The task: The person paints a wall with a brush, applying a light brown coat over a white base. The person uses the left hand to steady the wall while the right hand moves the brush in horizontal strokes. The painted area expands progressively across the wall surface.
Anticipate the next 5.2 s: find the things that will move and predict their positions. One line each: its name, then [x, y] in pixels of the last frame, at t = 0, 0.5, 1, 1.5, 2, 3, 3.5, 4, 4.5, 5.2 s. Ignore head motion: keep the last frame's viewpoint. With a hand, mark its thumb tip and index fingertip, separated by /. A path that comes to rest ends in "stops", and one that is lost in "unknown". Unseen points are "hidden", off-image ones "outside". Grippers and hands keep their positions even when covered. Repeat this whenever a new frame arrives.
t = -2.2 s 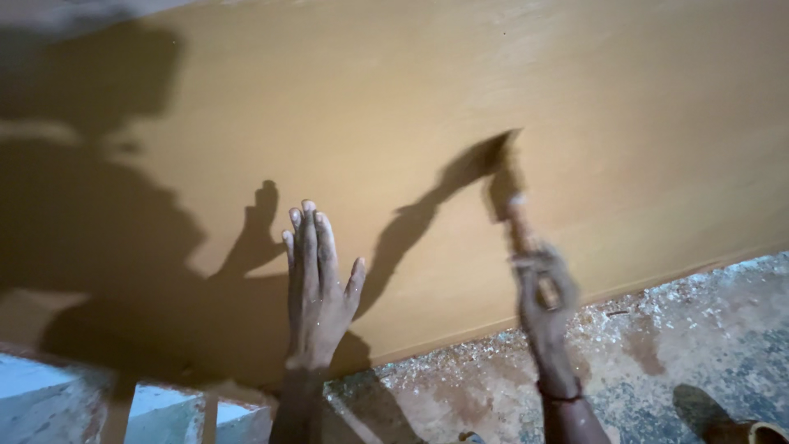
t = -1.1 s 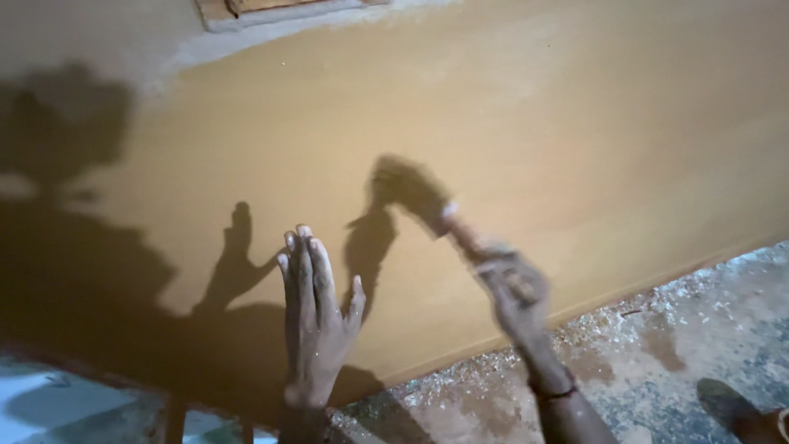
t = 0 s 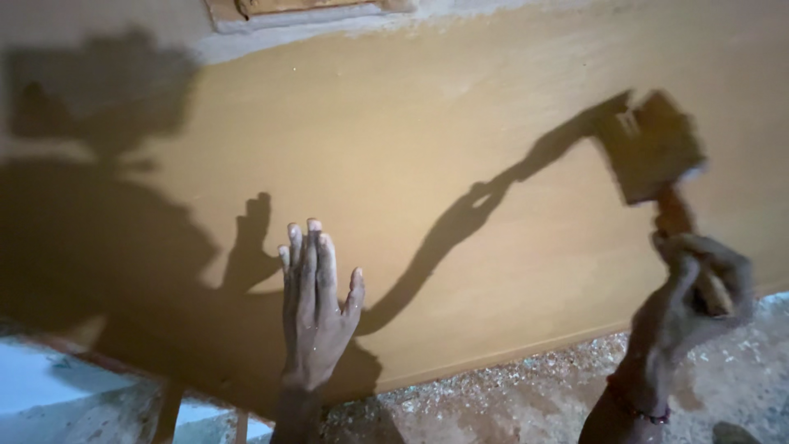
wide paintbrush with wooden handle: [663, 187] [412, 223] [714, 141] [403, 190] [702, 177] [312, 270] [507, 220] [314, 204] [541, 190] [582, 246]
left hand: [358, 272]/[324, 234] [356, 268]/[324, 235] [357, 271]/[323, 233] [344, 269]/[301, 237] [382, 247]/[351, 206] [234, 301]/[166, 267] [196, 316]/[121, 276] [221, 300]/[144, 264] [287, 311]/[221, 247] [285, 290]/[234, 240]
right hand: [680, 251]/[679, 248] [477, 273]/[480, 272] [689, 212]/[676, 222] [475, 237]/[481, 240] [688, 226]/[703, 219] [347, 316]/[342, 309] [496, 243]/[500, 246] [354, 261]/[353, 253] [505, 245]/[515, 246] [581, 284]/[581, 286]

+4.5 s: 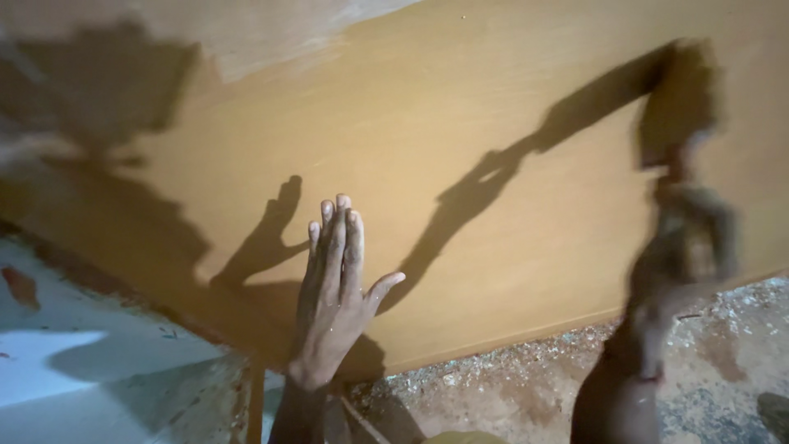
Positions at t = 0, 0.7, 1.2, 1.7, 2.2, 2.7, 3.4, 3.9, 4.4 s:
wide paintbrush with wooden handle: [677, 150] [697, 211] [474, 278] [692, 239] [488, 278] [693, 234] [420, 272] [530, 245] [285, 291]
left hand: [404, 280]/[350, 215] [400, 259]/[365, 207] [424, 255]/[394, 203] [418, 267]/[387, 213] [443, 260]/[418, 210] [454, 254]/[431, 204] [347, 272]/[306, 224] [293, 290]/[247, 238] [247, 306]/[196, 263]
right hand: [630, 209]/[639, 210] [695, 250]/[695, 252] [507, 321]/[504, 312] [674, 274]/[679, 271] [545, 337]/[531, 311] [671, 284]/[677, 269] [450, 319]/[446, 299] [513, 284]/[513, 284] [320, 341]/[312, 341]

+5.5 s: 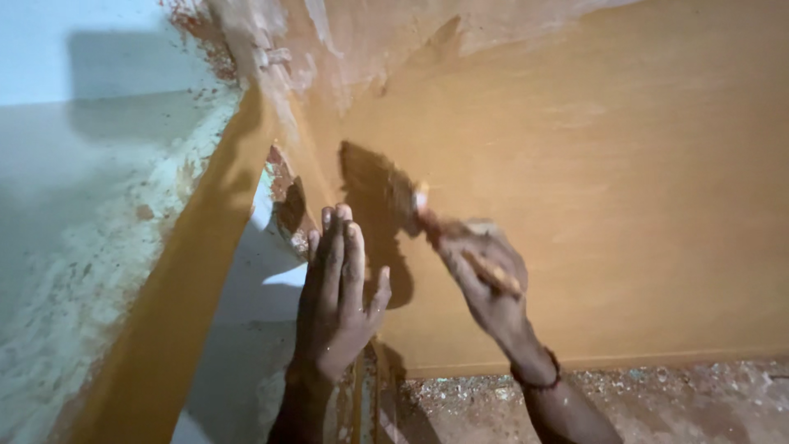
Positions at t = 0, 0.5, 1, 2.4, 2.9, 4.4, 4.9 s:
wide paintbrush with wooden handle: [419, 212] [694, 194] [387, 195] [744, 167] [386, 197] [622, 166] [431, 205]
left hand: [382, 270]/[350, 224] [372, 268]/[346, 220] [366, 276]/[330, 235] [375, 278]/[342, 234] [364, 278]/[329, 236] [360, 284]/[331, 239] [348, 287]/[311, 246]
right hand: [447, 253]/[445, 246] [675, 241]/[683, 239] [423, 237]/[427, 234] [710, 206]/[737, 192] [413, 227]/[435, 217] [610, 213]/[618, 224] [443, 243]/[465, 239]

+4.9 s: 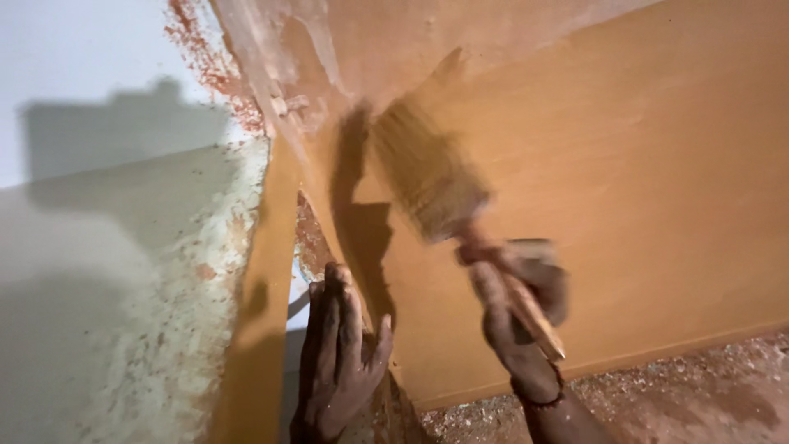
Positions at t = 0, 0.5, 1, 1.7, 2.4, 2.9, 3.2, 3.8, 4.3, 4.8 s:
wide paintbrush with wooden handle: [461, 224] [423, 249] [418, 252] [724, 156] [459, 215] [453, 273] [452, 272] [447, 266] [656, 237] [564, 231]
left hand: [381, 320]/[345, 283] [387, 321]/[351, 285] [388, 324]/[353, 287] [398, 316]/[362, 272] [395, 317]/[370, 277] [410, 316]/[383, 278] [382, 323]/[374, 283] [425, 319]/[408, 278] [426, 305]/[393, 248] [435, 291]/[403, 241]
right hand: [478, 261]/[502, 253] [445, 277]/[463, 265] [438, 273]/[449, 265] [706, 178]/[716, 178] [493, 255]/[495, 251] [496, 314]/[492, 302] [467, 295]/[471, 295] [479, 288]/[480, 285] [650, 259]/[659, 262] [596, 258]/[598, 253]

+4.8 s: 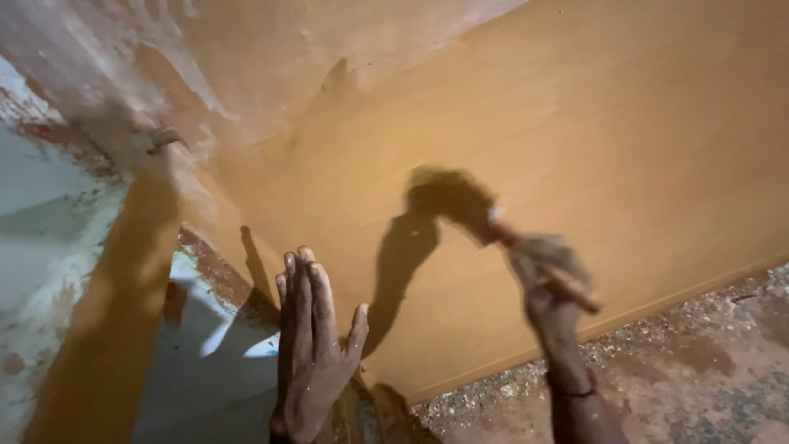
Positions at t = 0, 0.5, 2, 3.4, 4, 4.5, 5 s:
wide paintbrush with wooden handle: [493, 227] [561, 200] [693, 82] [628, 206] [772, 198] [557, 287] outside
left hand: [362, 307]/[312, 264] [394, 291]/[353, 246] [428, 283]/[414, 239] [506, 207]/[502, 144] [512, 200]/[518, 128] [553, 187]/[572, 112] [592, 168]/[597, 109]
right hand: [524, 252]/[527, 246] [572, 232]/[581, 230] [712, 124]/[722, 124] [635, 237]/[641, 232] [748, 226]/[754, 228] [602, 313]/[582, 300] outside

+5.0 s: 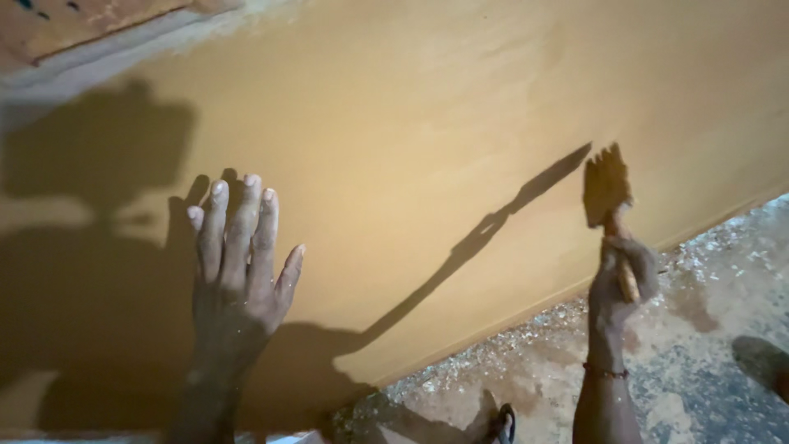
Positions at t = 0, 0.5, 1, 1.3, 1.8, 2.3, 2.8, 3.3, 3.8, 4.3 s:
wide paintbrush with wooden handle: [611, 217] [510, 225] [545, 197] [563, 161] [590, 138] [783, 2] [655, 93] outside [667, 133] outside
left hand: [299, 249]/[268, 192] [345, 166]/[316, 93] [363, 123]/[339, 42] [399, 84]/outside [414, 68]/outside [469, 26]/outside outside outside outside outside
right hand: [598, 246]/[602, 248] [548, 257]/[545, 255] [558, 231]/[567, 222] [590, 201]/[594, 198] [620, 174]/[622, 162] outside [690, 131]/[703, 130] outside [715, 171]/[722, 158] outside

